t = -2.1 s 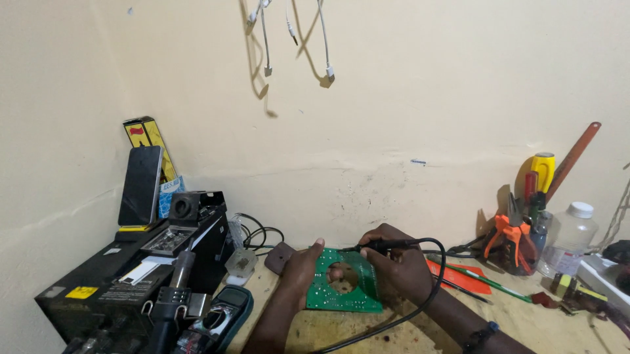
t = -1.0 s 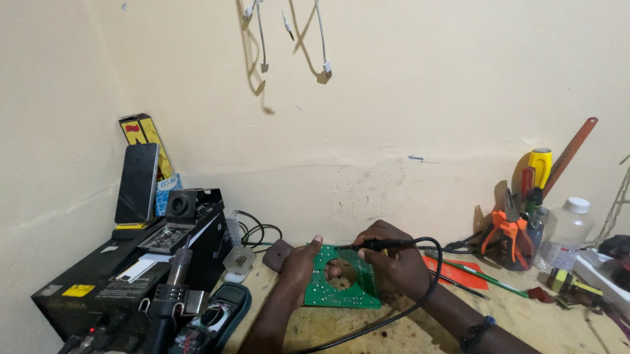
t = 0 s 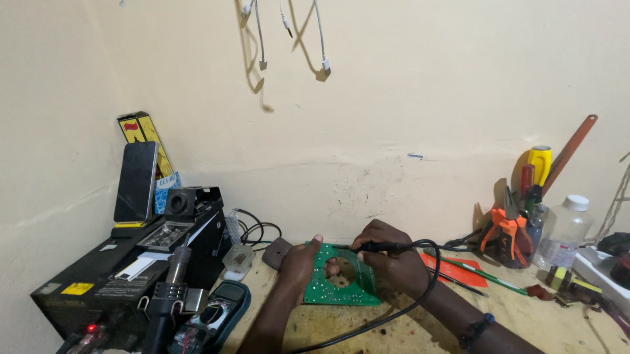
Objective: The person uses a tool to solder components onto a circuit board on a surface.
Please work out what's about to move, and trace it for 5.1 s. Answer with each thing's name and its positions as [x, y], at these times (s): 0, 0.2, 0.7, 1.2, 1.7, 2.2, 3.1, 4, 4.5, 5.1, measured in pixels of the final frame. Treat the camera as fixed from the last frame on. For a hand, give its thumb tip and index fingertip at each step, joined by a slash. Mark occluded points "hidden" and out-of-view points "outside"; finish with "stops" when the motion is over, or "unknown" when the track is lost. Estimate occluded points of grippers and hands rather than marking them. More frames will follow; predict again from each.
black soldering iron: [373, 247] [374, 247] [373, 247] [372, 247] [373, 246] [372, 247] [372, 246] [377, 242] [376, 247] [401, 218]
left hand: [318, 234]/[312, 245] [320, 234]/[316, 247] [319, 234]/[331, 242] [319, 234]/[332, 240] [317, 234]/[332, 240] [316, 232]/[332, 240] [316, 233]/[333, 241] [317, 234]/[319, 240] [318, 235]/[315, 244] [329, 245]/[332, 247]
right hand: [359, 253]/[353, 248] [358, 255]/[353, 248] [357, 254]/[352, 248] [356, 254]/[351, 248] [357, 254]/[351, 246] [356, 254]/[351, 248] [357, 253]/[351, 247] [359, 245]/[356, 242] [359, 249]/[354, 244] [385, 215]/[385, 220]

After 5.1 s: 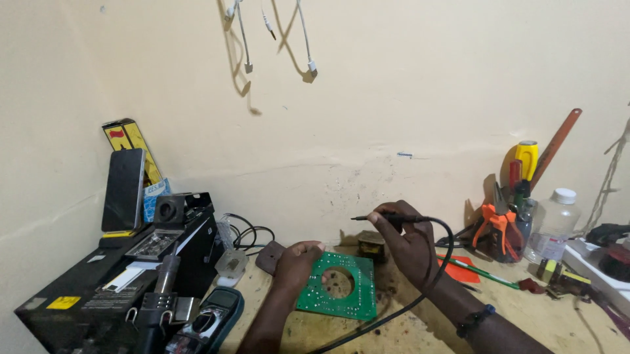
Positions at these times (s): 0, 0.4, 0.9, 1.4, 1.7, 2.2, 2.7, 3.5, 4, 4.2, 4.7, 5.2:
green circuit board: [338, 285] [338, 297] [338, 297] [338, 297] [338, 297] [339, 296] [330, 296] stops
black soldering iron: [390, 217] [408, 210] [418, 209] [413, 210] [394, 221] [385, 227] [410, 212] [423, 199] [423, 204] [434, 192] [381, 223] [371, 238]
small metal transformer block: [371, 246] [371, 246] [374, 249] [314, 254] [298, 281] [303, 295] [295, 297] stops
green toothbrush: [478, 272] [478, 272] [478, 272] [478, 272] [478, 272] [478, 272] [478, 272] [478, 272] [491, 282] [425, 264] [274, 223] [277, 241]
left hand: [321, 246]/[324, 248] [323, 253]/[311, 270] [391, 253]/[357, 244] [328, 257]/[309, 230] [303, 296]/[304, 258] [323, 277]/[314, 260] [403, 281]/[400, 286] [440, 275]/[433, 257] [460, 258]/[440, 212] [442, 247]/[416, 191] [279, 214]/[287, 214] [285, 234]/[287, 236]
right hand: [374, 215]/[374, 219] [393, 203]/[391, 210] [404, 199]/[401, 210] [397, 203]/[395, 209] [376, 216]/[374, 225] [369, 224]/[365, 229] [391, 205]/[389, 209] [405, 189]/[408, 195] [400, 189]/[405, 190] [418, 184]/[421, 178] [361, 222]/[361, 230] [354, 240]/[356, 245]

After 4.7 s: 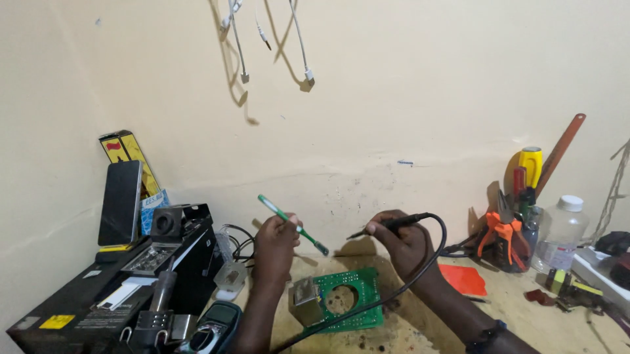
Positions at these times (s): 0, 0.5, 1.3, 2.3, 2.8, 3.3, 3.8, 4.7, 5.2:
black soldering iron: [388, 225] [378, 239] [373, 244] [369, 238] [371, 241] stops
green toothbrush: [292, 224] [291, 241] [292, 243] [295, 244] [293, 240] [268, 223] [297, 231] [298, 256] [295, 262]
left hand: [293, 217]/[299, 217] [296, 236]/[297, 238] [291, 244]/[293, 236] [295, 242]/[290, 237] [292, 239]/[284, 224] [281, 230]/[282, 252] [298, 237]/[293, 225] [292, 252]/[300, 252] [288, 259]/[298, 255]
right hand: [370, 224]/[369, 232] [362, 241]/[363, 246] [360, 245]/[359, 249] [356, 252]/[351, 246] [358, 251]/[351, 245] [357, 250]/[356, 251] [357, 252]/[353, 251] stops

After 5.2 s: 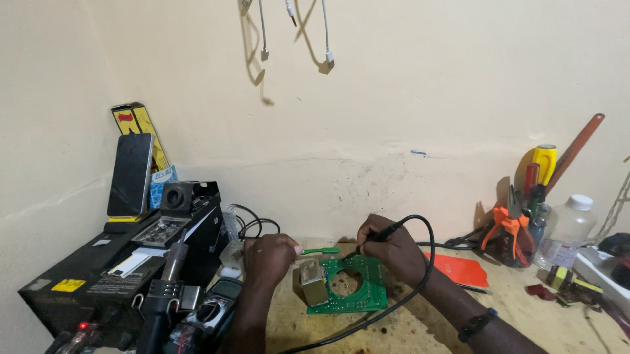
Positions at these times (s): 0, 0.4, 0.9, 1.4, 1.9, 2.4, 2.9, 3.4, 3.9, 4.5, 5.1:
black soldering iron: [378, 237] [396, 224] [388, 228] [379, 236] [381, 237] [375, 244] [376, 245] [377, 244] [377, 243] [376, 244] [394, 223]
left hand: [294, 248]/[304, 244] [294, 239]/[300, 237] [308, 247]/[311, 246] [298, 239]/[303, 235] [296, 248]/[303, 245] [296, 252]/[303, 252] [295, 254]/[303, 255] [295, 256]/[302, 257] [294, 256]/[301, 257] [296, 253]/[302, 255] [299, 247]/[306, 241]
right hand: [363, 248]/[357, 244] [378, 226]/[377, 224] [367, 233]/[365, 231] [357, 243]/[357, 240] [357, 244]/[357, 241] [362, 248]/[359, 246] [360, 249]/[358, 248] [358, 250]/[359, 249] [359, 249]/[358, 247] [357, 251]/[358, 248] [379, 229]/[376, 226]

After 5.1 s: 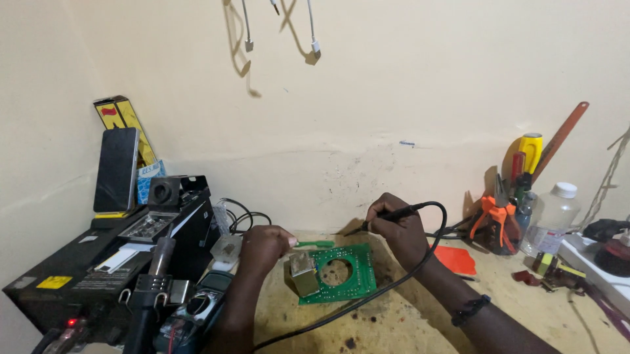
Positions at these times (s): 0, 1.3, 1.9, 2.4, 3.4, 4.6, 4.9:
black soldering iron: [384, 218] [367, 232] [367, 233] [367, 234] [377, 225] [365, 231] [365, 232]
right hand: [369, 224]/[366, 221] [347, 239]/[345, 239] [348, 241]/[343, 238] [348, 241]/[345, 239] [359, 226]/[355, 228] [347, 239]/[345, 240] [347, 242]/[346, 242]

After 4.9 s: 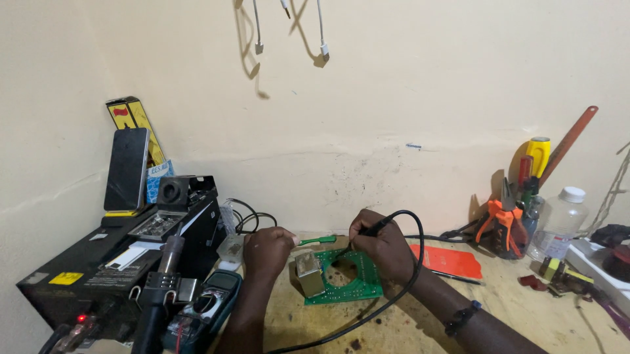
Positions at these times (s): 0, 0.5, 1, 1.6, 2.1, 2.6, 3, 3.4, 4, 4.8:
green circuit board: [343, 275] [343, 275] [343, 275] [331, 258] [331, 258] [335, 264] [355, 277] stops
black soldering iron: [370, 232] [369, 232] [388, 220] [386, 224] [386, 223] [389, 222] [389, 211] [390, 206] [383, 220] [379, 224]
green toothbrush: [300, 242] [299, 242] [303, 246] [292, 237] [292, 231] [303, 251] [311, 239] [288, 214] [315, 224] [317, 238]
left hand: [292, 239]/[299, 235] [293, 239]/[299, 237] [295, 245]/[303, 243] [284, 235]/[285, 237] [285, 227]/[289, 230] [309, 233]/[308, 244] [304, 216]/[309, 235] [262, 209]/[301, 223] [309, 225]/[310, 233] [311, 235]/[315, 231]
right hand: [352, 242]/[351, 241] [353, 243]/[349, 241] [369, 223]/[368, 223] [366, 224]/[366, 228] [367, 226]/[366, 229] [367, 224]/[366, 224] [371, 213]/[371, 211] [386, 197]/[379, 205] [373, 219]/[370, 221] [364, 224]/[365, 225]

